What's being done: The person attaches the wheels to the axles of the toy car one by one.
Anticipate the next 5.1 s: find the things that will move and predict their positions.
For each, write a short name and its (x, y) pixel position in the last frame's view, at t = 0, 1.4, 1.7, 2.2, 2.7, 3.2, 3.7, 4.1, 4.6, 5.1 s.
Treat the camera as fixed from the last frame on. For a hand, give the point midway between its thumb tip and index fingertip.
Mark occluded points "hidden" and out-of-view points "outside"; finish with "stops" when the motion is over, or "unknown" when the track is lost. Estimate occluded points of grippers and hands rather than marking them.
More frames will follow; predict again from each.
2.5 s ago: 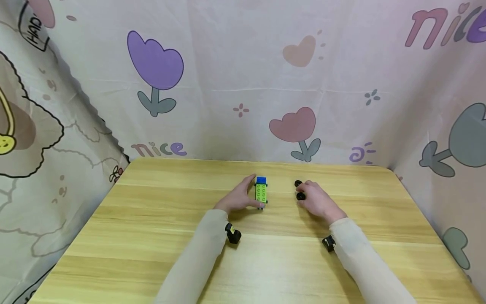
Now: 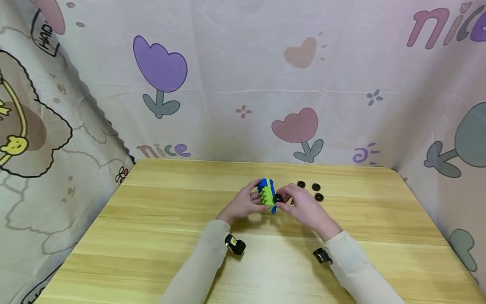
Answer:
black toy wheel: (278, 198) (274, 203) (274, 202) (273, 203) (273, 204) (271, 204) (268, 205) (269, 206) stops
right hand: (272, 201) (267, 206) (266, 205) (269, 202) (270, 204) (269, 204) (286, 199) (309, 192) (318, 194) (316, 198)

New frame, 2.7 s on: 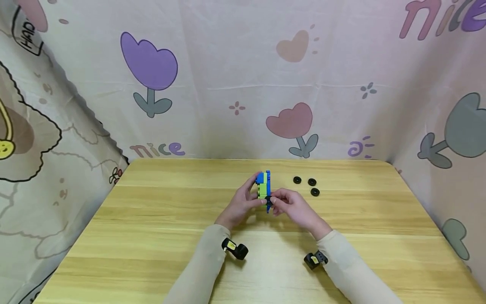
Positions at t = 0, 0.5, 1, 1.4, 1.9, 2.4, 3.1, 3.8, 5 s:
green and blue toy car: (265, 189) (262, 190) (261, 190) (261, 191) (261, 193) (262, 194) (264, 195) (263, 196) (266, 200)
black toy wheel: (269, 201) (266, 201) (264, 202) (265, 203) (265, 205) (266, 206) (267, 207) (266, 209) (269, 212)
black toy wheel: (315, 192) (315, 192) (315, 192) (315, 192) (315, 192) (315, 192) (315, 191) (308, 190) (280, 187)
right hand: (266, 201) (265, 201) (282, 196) (305, 188) (313, 190) (312, 193) (311, 194) (306, 192) (277, 190)

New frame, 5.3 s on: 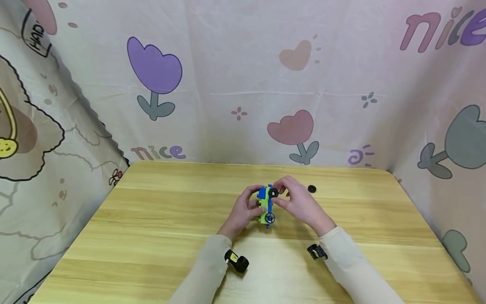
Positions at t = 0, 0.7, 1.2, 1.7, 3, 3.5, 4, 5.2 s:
green and blue toy car: (267, 206) (267, 207) (266, 207) (265, 207) (264, 207) (265, 202) (264, 197) (267, 196)
black toy wheel: (270, 218) (271, 219) (270, 219) (268, 219) (267, 218) (270, 213) (271, 207) (277, 197)
black toy wheel: (273, 193) (272, 194) (272, 194) (270, 195) (269, 194) (269, 189) (267, 183) (267, 181)
left hand: (261, 199) (262, 199) (263, 194) (263, 193) (259, 192) (258, 190) (256, 187) (257, 192)
right hand: (269, 196) (268, 197) (267, 198) (268, 194) (268, 192) (271, 194) (267, 206) (272, 197)

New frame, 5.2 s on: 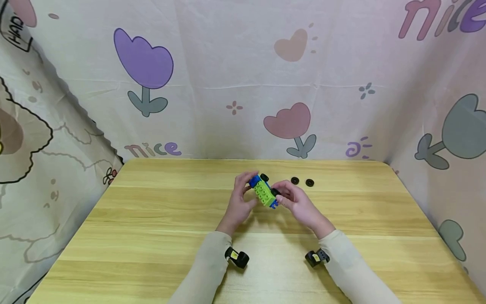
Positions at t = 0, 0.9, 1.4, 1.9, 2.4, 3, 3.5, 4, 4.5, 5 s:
black toy wheel: (264, 177) hidden hidden (273, 207) stops
left hand: (254, 188) (259, 194) (260, 193) (259, 196) stops
right hand: (269, 193) (274, 185) (270, 190) (269, 191) (268, 192) (287, 187) (293, 181) (291, 181) stops

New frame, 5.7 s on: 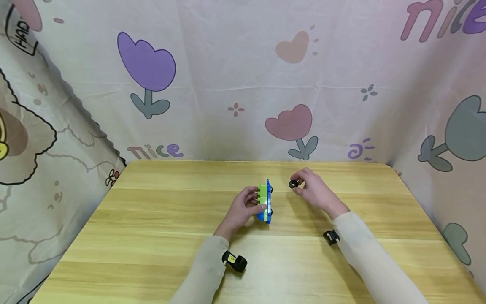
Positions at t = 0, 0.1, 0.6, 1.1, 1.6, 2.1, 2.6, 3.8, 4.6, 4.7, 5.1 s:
black toy wheel: (293, 184) (293, 184) (291, 186) (281, 190) (276, 193) (272, 193) (271, 194) stops
right hand: (289, 185) (288, 186) (286, 188) (276, 192) (270, 196) (267, 197) stops

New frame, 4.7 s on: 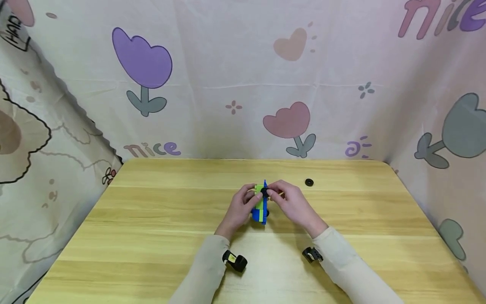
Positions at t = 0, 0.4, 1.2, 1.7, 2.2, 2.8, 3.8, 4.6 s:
black toy wheel: (309, 182) (309, 182) (309, 182) (309, 182) (310, 182) (309, 182) (304, 185) (297, 190)
right hand: (263, 192) (263, 192) (276, 187) (303, 183) (306, 184) (306, 184) (301, 188) (294, 193)

